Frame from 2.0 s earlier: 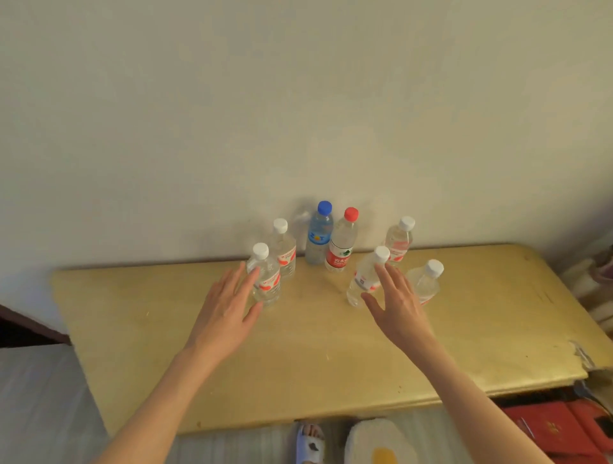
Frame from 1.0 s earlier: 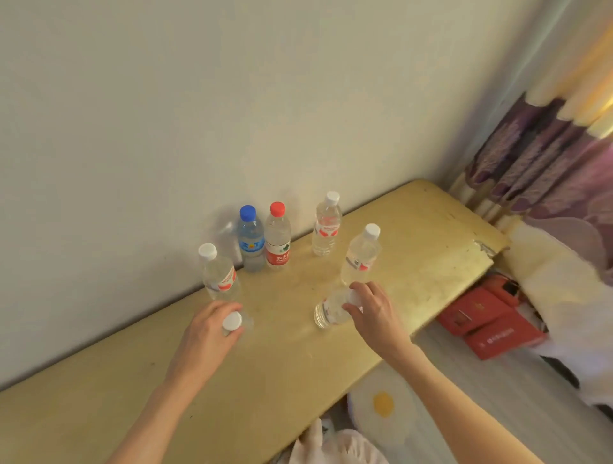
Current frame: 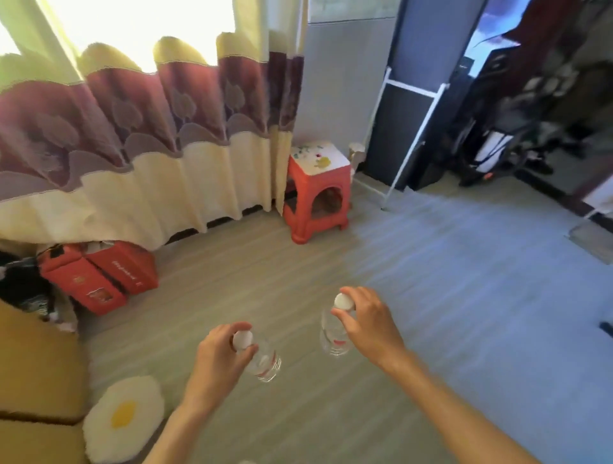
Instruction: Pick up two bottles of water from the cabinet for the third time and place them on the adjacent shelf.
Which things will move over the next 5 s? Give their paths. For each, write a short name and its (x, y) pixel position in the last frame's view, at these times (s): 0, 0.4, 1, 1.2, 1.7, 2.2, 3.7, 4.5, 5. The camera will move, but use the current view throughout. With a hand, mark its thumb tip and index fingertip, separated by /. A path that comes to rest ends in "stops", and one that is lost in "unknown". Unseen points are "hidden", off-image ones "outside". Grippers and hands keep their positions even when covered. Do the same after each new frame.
clear water bottle with white cap: (259, 356) (418, 271) (578, 204) outside outside outside outside outside outside
clear water bottle with white cap: (336, 328) (486, 298) outside outside outside outside outside stops
left hand: (255, 350)/(252, 332) (426, 262)/(428, 249) (586, 197)/(594, 188) outside outside outside outside outside outside
right hand: (333, 306)/(340, 290) (496, 279)/(503, 271) outside outside outside outside outside outside outside

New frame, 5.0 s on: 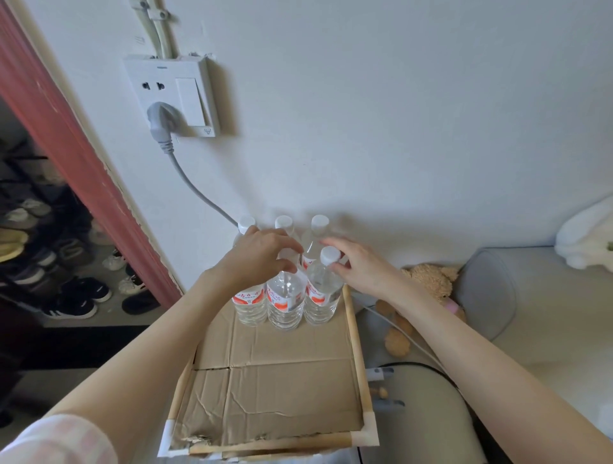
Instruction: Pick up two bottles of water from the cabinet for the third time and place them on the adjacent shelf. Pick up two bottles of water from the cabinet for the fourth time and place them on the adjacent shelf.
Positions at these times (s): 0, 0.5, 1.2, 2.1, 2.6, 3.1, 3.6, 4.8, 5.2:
left hand: (297, 263)/(302, 248) (292, 267)/(299, 246) (293, 262)/(293, 239) (289, 258)/(289, 237) (278, 257)/(280, 257) (284, 299)/(282, 262) outside unknown
right hand: (328, 263)/(318, 241) (326, 266)/(326, 250) (312, 257)/(323, 246) (317, 272)/(329, 253) (315, 272)/(330, 261) (313, 315)/(330, 269) outside/(224, 410) unknown

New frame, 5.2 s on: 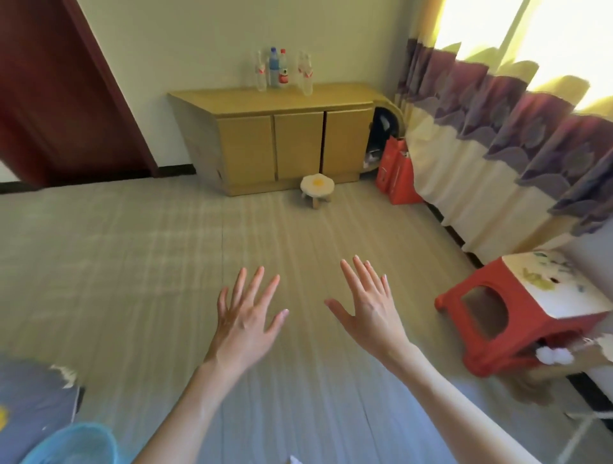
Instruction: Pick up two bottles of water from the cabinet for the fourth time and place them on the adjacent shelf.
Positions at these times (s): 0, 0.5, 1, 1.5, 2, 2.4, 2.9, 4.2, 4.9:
clear water bottle with white cap: (302, 70) (302, 70) (302, 70) (302, 70) (302, 70) (302, 70) (302, 70) (316, 75) (339, 131)
clear water bottle with white cap: (307, 76) (307, 76) (307, 76) (307, 76) (307, 76) (307, 76) (308, 75) (327, 85) (320, 150)
left hand: (286, 310)/(276, 281) (278, 157)/(271, 145) (291, 108)/(285, 104) (288, 75)/(281, 76) (275, 58)/(273, 57) (282, 55)/(281, 56) (303, 51)/(306, 45) (316, 57)/(320, 53) (341, 106)/(349, 104)
right hand: (324, 298)/(343, 256) (305, 159)/(316, 138) (310, 110)/(317, 97) (302, 80)/(306, 70) (294, 59)/(299, 53) (304, 58)/(308, 54) (308, 58)/(309, 56) (328, 63)/(334, 61) (325, 116)/(329, 116)

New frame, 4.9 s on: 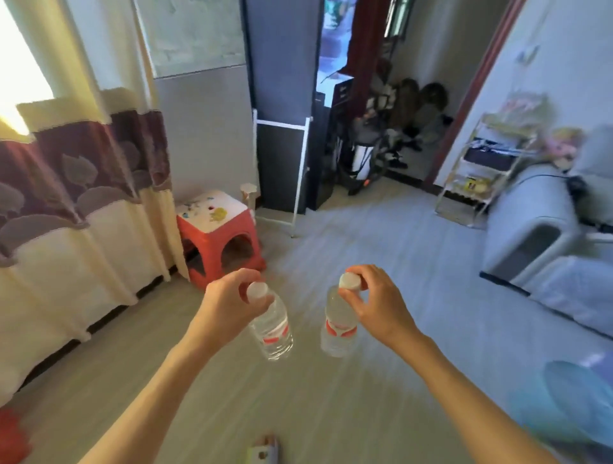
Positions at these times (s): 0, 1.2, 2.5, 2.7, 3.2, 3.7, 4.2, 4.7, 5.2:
clear water bottle with white cap: (271, 325) (427, 154) (495, 115) (505, 105) (511, 100) stops
clear water bottle with white cap: (341, 318) (458, 169) (520, 117) (527, 108) (523, 109) (519, 107) stops
left hand: (271, 302)/(266, 285) (437, 136)/(438, 131) (506, 100)/(506, 98) (514, 92)/(515, 89) (521, 87)/(522, 85) stops
right hand: (340, 288)/(345, 273) (467, 149)/(471, 145) (531, 95)/(531, 99) (538, 88)/(538, 91) (533, 91)/(534, 90) (526, 89)/(528, 91) stops

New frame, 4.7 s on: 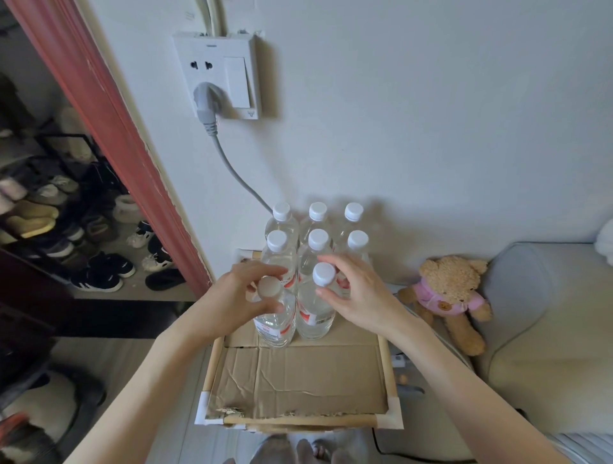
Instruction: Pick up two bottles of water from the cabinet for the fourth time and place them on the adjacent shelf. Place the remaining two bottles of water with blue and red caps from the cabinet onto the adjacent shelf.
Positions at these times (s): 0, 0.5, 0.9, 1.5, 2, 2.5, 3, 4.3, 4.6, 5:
clear water bottle with white cap: (275, 316) (272, 318) (269, 316) (273, 312) (275, 303) (277, 302) (278, 300) hidden hidden hidden
left hand: (284, 304)/(292, 271) (281, 300)/(276, 273) (276, 298)/(273, 270) (278, 298)/(278, 269) (281, 313)/(254, 274) (285, 325)/(266, 304) (286, 325)/(268, 303) unknown
right hand: (315, 287)/(315, 261) (312, 289)/(317, 265) (312, 290)/(327, 272) (316, 290)/(322, 267) (313, 328)/(332, 288) (310, 328)/(326, 306) (309, 329)/(324, 306) outside unknown

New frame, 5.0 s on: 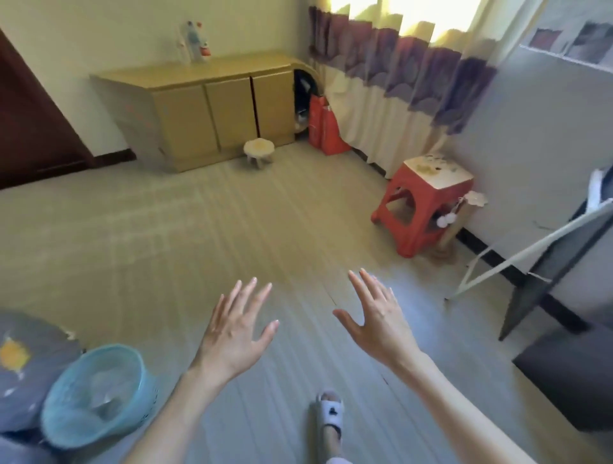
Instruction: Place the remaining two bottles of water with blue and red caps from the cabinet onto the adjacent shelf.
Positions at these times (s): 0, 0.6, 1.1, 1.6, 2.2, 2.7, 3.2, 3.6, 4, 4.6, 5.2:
water bottle with blue cap and label: (193, 41) (193, 41) (193, 41) (193, 41) (193, 41) (193, 41) (193, 41) (196, 41) (200, 44) (216, 42) (250, 59)
water bottle with red cap and label: (203, 42) (203, 42) (203, 42) (203, 42) (203, 42) (203, 42) (203, 42) (204, 42) (208, 43) (231, 47) (251, 66)
left hand: (275, 322)/(266, 284) (240, 161)/(229, 151) (196, 88)/(189, 84) (188, 55)/(182, 58) (172, 36)/(168, 40) (173, 31)/(172, 35) (186, 26)/(187, 20) (192, 24)/(193, 20) (197, 28)/(199, 26) (214, 23)/(215, 22) (245, 39)/(250, 35)
right hand: (333, 307)/(350, 267) (269, 153)/(273, 142) (225, 92)/(230, 80) (208, 62)/(212, 53) (191, 40)/(195, 35) (191, 33)/(196, 29) (198, 21)/(199, 17) (200, 25)/(200, 23) (206, 29)/(208, 28) (228, 28)/(230, 26) (243, 41)/(252, 41)

